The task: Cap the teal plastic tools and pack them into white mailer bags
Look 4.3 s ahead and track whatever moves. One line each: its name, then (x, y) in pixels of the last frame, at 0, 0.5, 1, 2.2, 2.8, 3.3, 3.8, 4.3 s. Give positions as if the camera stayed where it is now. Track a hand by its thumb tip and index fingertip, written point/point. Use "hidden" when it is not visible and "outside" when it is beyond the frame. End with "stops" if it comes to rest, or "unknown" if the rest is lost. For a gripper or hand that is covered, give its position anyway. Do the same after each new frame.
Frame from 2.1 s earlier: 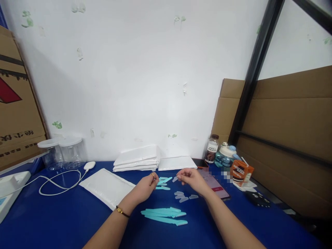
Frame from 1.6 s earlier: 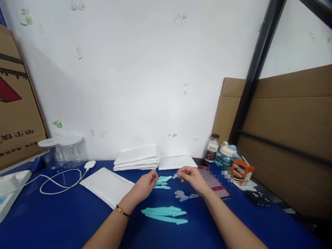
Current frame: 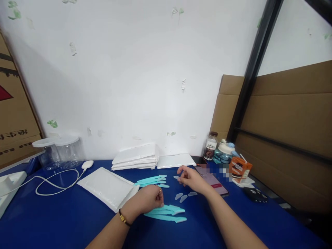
teal plastic tool: (163, 207) (165, 194) (162, 182) hidden hidden hidden hidden hidden
teal plastic tool: hidden (161, 207) (161, 207) (161, 200) (162, 183) (154, 181) hidden hidden
teal plastic tool: (165, 212) (165, 212) (165, 212) (165, 212) (165, 212) (165, 212) (163, 193) (163, 192)
clear plastic cap: hidden hidden hidden (186, 201) (186, 201) (186, 200) (179, 191) (176, 189)
left hand: (162, 203)/(162, 206) (163, 195)/(161, 195) (160, 184)/(159, 185) (160, 199)/(160, 199) (161, 186)/(159, 187) (157, 187)/(157, 181) (160, 194)/(161, 194) (158, 192)/(159, 193)
right hand: (179, 180)/(179, 178) (180, 170)/(181, 172) (180, 175)/(180, 176) (177, 184)/(177, 184) (175, 183)/(174, 180) (186, 200)/(180, 195) (183, 192)/(182, 191) (181, 188)/(179, 189)

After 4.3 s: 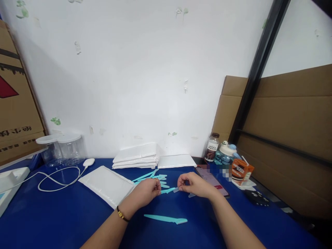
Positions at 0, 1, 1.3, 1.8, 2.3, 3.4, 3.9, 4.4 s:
bunch of teal plastic tools: hidden hidden hidden hidden (157, 180) (165, 180) (177, 179) (173, 193)
teal plastic tool: (163, 192) (157, 182) hidden hidden hidden hidden hidden hidden
teal plastic tool: (165, 219) (165, 219) (165, 219) (166, 191) (165, 186) hidden hidden hidden
clear plastic cap: (192, 195) (190, 193) (185, 185) (183, 179) (176, 183) hidden hidden hidden
left hand: (159, 192)/(159, 193) (158, 189)/(157, 178) (163, 194)/(163, 182) (164, 194)/(164, 194) (166, 188)/(163, 190) (163, 185)/(163, 179) (180, 178)/(180, 173) (185, 204)/(181, 202)
right hand: (181, 189)/(180, 189) (194, 197)/(192, 192) (188, 188)/(188, 187) (184, 177)/(183, 178) (178, 184)/(177, 183) (172, 175)/(168, 171) (173, 163)/(170, 167) (167, 192)/(173, 162)

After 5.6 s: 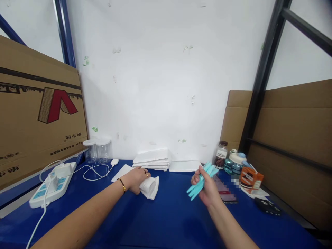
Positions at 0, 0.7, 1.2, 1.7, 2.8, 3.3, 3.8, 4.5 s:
white mailer bag: (137, 181) (161, 178) (157, 179) (155, 173) (173, 191) (197, 150) (193, 156) (188, 163)
bunch of teal plastic tools: (202, 181) (189, 156) (173, 155) hidden hidden hidden hidden hidden
left hand: (139, 192)/(149, 181) (169, 183)/(171, 164) (167, 179)/(162, 155) (167, 176)/(151, 152) (166, 178)/(180, 192) (163, 173)/(171, 181) (163, 172)/(170, 181) (156, 167)/(160, 170)
right hand: (200, 167)/(198, 174) (188, 145)/(183, 150) (164, 152)/(164, 152) (163, 165)/(167, 148) (193, 168)/(199, 177) (203, 136)/(207, 144) unknown

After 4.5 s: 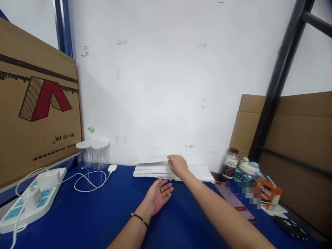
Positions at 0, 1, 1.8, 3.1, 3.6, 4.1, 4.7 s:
white mailer bag: (155, 160) (185, 172) (146, 175) hidden (151, 183) (128, 184) (128, 184)
bunch of teal plastic tools: hidden hidden (205, 190) (210, 200) (206, 206) (206, 211) (206, 211)
left hand: (162, 177)/(167, 180) (184, 165)/(178, 159) (137, 166)/(137, 164) unknown
right hand: (171, 162)/(168, 160) (191, 180)/(182, 180) (196, 178)/(194, 188) (180, 197)/(180, 195) (182, 199)/(184, 197) (196, 191)/(194, 191) (194, 194)/(194, 194)

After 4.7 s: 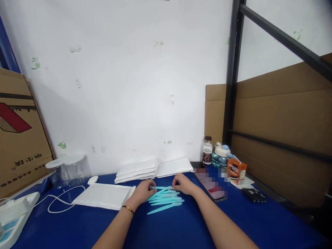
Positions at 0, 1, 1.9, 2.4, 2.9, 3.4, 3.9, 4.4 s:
teal plastic tool: (162, 187) (152, 187) (150, 183) hidden hidden hidden hidden hidden
teal plastic tool: hidden hidden (162, 203) (161, 199) (150, 186) hidden hidden hidden
teal plastic tool: hidden hidden hidden hidden hidden (160, 195) (157, 187) hidden
clear plastic cap: hidden hidden hidden (172, 197) (173, 182) hidden hidden hidden
clear plastic cap: hidden hidden hidden hidden hidden (173, 195) (175, 188) hidden
left hand: (156, 190)/(156, 187) (150, 188)/(150, 189) (147, 187)/(147, 187) (158, 199)/(158, 200) (151, 190)/(151, 187) (158, 198)/(156, 199) (150, 187)/(149, 191) (157, 197)/(157, 197)
right hand: (174, 188)/(174, 188) (174, 188)/(175, 188) (178, 189)/(179, 187) (170, 201)/(172, 198) (177, 188)/(176, 187) (175, 197)/(175, 196) (178, 189)/(177, 190) (172, 206)/(173, 202)

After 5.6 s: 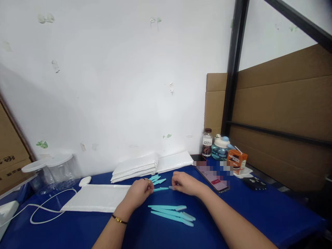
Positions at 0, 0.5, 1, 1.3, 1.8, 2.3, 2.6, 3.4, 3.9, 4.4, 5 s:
teal plastic tool: (167, 207) (168, 207) (162, 191) (150, 182) hidden hidden hidden hidden hidden hidden hidden
teal plastic tool: hidden hidden (170, 212) (170, 212) (172, 207) (163, 187) (151, 182) hidden hidden hidden hidden
teal plastic tool: hidden hidden hidden hidden hidden (174, 208) (174, 208) (160, 184) hidden hidden hidden
teal plastic tool: (172, 218) (172, 218) (172, 218) (172, 218) (172, 218) (172, 218) (172, 218) (172, 218) (168, 208) (164, 194) (160, 199)
clear plastic cap: (182, 207) (180, 208) (173, 190) (179, 180) hidden hidden hidden hidden hidden hidden hidden
clear plastic cap: hidden hidden hidden hidden hidden (177, 186) (178, 175) hidden hidden hidden hidden
clear plastic cap: hidden hidden hidden hidden hidden (188, 213) (188, 213) (178, 181) hidden hidden hidden
clear plastic cap: hidden hidden hidden hidden hidden (183, 216) (183, 216) (183, 216) (183, 216) (178, 191) (182, 182)
left hand: (151, 190)/(152, 191) (163, 203)/(162, 200) (157, 192)/(158, 193) (146, 184)/(147, 181) (166, 208)/(166, 207) (157, 188)/(156, 190) (151, 184)/(151, 181) (152, 184)/(152, 186) (164, 209)/(164, 202) (161, 190)/(160, 195) (157, 194)/(157, 198)
right hand: (174, 188)/(175, 188) (184, 211)/(180, 204) (176, 191)/(175, 192) (181, 179)/(181, 180) (179, 183)/(180, 186) (178, 188)/(178, 188) (180, 177)/(178, 176) (178, 182)/(179, 185) (178, 184)/(179, 186) (181, 197)/(180, 196) (188, 183)/(185, 184)

